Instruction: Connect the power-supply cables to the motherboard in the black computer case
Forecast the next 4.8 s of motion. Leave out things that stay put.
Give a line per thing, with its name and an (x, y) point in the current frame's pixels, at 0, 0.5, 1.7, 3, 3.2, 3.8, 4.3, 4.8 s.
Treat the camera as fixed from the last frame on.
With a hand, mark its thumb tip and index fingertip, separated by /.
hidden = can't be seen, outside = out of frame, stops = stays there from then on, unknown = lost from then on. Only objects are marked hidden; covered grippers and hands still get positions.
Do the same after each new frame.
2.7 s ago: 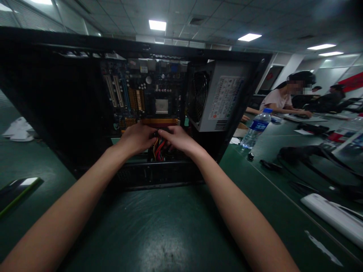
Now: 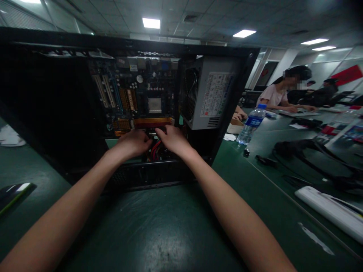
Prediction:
multicolored power cable bundle with black connector: (155, 146) (153, 145) (158, 139) (158, 142) (159, 141) (158, 142) (159, 143) (156, 145)
left hand: (152, 141)/(147, 149) (150, 138)/(144, 144) (158, 141)/(155, 151) (154, 145)/(150, 149) (154, 144)/(149, 148) (154, 143)/(148, 148) (156, 143)/(150, 145) (150, 136)/(145, 137)
right hand: (156, 129)/(160, 134) (154, 128)/(159, 133) (162, 123)/(162, 123) (165, 137)/(160, 137) (165, 136)/(161, 136) (163, 138)/(163, 140) stops

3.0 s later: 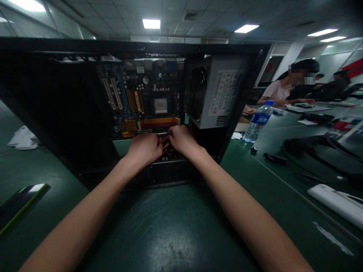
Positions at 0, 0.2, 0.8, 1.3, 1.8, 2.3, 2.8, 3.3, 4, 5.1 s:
multicolored power cable bundle with black connector: (164, 141) (165, 141) (165, 142) (165, 142) (162, 145) (162, 143) (164, 144) (163, 145) (164, 147) (163, 152)
left hand: (160, 144)/(156, 148) (160, 144)/(156, 148) (161, 143)/(155, 148) (163, 142)/(157, 145) (156, 136)/(152, 137) (154, 136)/(150, 138) (159, 136)/(153, 135) (161, 141)/(157, 142) (162, 147)/(161, 148) (166, 161)/(166, 159)
right hand: (171, 136)/(166, 137) (171, 135)/(167, 136) (169, 137)/(169, 139) (170, 136)/(170, 139) (170, 136)/(170, 139) (170, 136)/(170, 139) (171, 135)/(171, 136) (163, 133)/(163, 135) (165, 143)/(163, 148) (167, 163)/(168, 162)

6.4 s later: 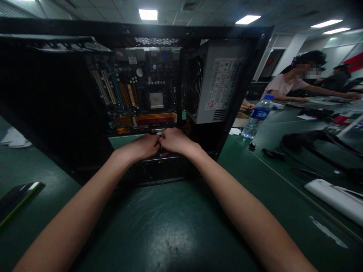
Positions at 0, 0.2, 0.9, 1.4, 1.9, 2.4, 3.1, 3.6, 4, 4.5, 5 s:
multicolored power cable bundle with black connector: (163, 151) (161, 149) (144, 130) (143, 127) (152, 117) (150, 120) (158, 125) (158, 127) (135, 119) (173, 145) (167, 139)
left hand: (160, 145)/(161, 147) (157, 133)/(160, 136) (143, 110)/(133, 133) (140, 109)/(139, 121) (144, 127)/(146, 131) (140, 120)/(145, 99) (144, 136)/(155, 106) (144, 132)/(158, 113) (127, 132)/(125, 95) (165, 155)/(170, 133) (155, 144)/(163, 124)
right hand: (162, 140)/(162, 143) (158, 128)/(157, 137) (147, 115)/(153, 134) (145, 121)/(153, 135) (157, 108)/(162, 123) (130, 112)/(138, 119) (130, 138)/(147, 141) (133, 138)/(145, 139) (130, 132)/(142, 149) (176, 183)/(200, 179) (164, 171)/(188, 175)

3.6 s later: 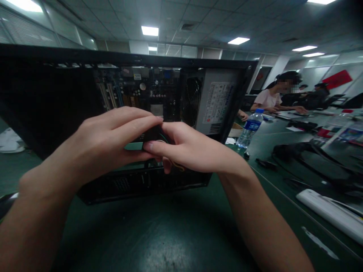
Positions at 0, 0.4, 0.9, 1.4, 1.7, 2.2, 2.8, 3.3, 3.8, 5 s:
multicolored power cable bundle with black connector: (162, 141) (142, 133) (175, 157) (169, 151) (167, 150) (164, 152) (158, 150) (159, 150) (157, 150) (154, 152)
left hand: (148, 144)/(162, 127) (133, 144)/(135, 112) (167, 166)/(172, 145) (157, 155)/(165, 136) (154, 153)/(162, 131) (148, 153)/(154, 119) (146, 140)/(152, 128) (150, 137)/(158, 134) (147, 142)/(152, 140) (149, 142)/(151, 141)
right hand: (139, 150)/(149, 151) (138, 146)/(146, 160) (177, 194)/(200, 190) (167, 182)/(188, 186) (161, 127)/(160, 131) (153, 146)/(142, 143) (154, 138)/(151, 137) (161, 138)/(158, 137) (166, 145)/(166, 142) (164, 146)/(162, 143)

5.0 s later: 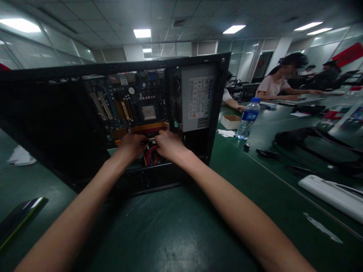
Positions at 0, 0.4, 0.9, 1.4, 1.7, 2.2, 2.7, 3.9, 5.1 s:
left hand: (145, 143)/(148, 142) (145, 144)/(147, 143) (147, 145)/(147, 148) (146, 146)/(147, 150) (146, 146)/(148, 148) (147, 146)/(148, 149) (146, 146)/(147, 147) (147, 144)/(150, 146) (148, 142)/(150, 146)

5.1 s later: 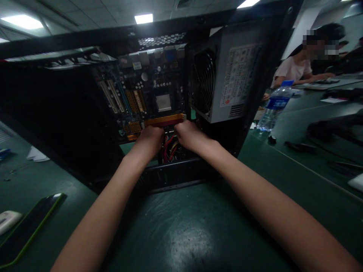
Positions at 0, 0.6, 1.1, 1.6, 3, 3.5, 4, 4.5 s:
multicolored power cable bundle with black connector: (170, 144) (170, 146) (173, 146) (173, 156) (165, 155) (177, 144) (179, 142) (176, 141)
left hand: (162, 136)/(164, 140) (164, 135)/(163, 134) (169, 145)/(171, 145) (174, 163)/(168, 166) (169, 129)/(171, 136) (168, 121)/(174, 117) (173, 126)/(174, 115) (173, 126)/(164, 142)
right hand: (181, 134)/(176, 136) (176, 131)/(176, 133) (174, 143)/(171, 144) (176, 168)/(175, 166) unknown

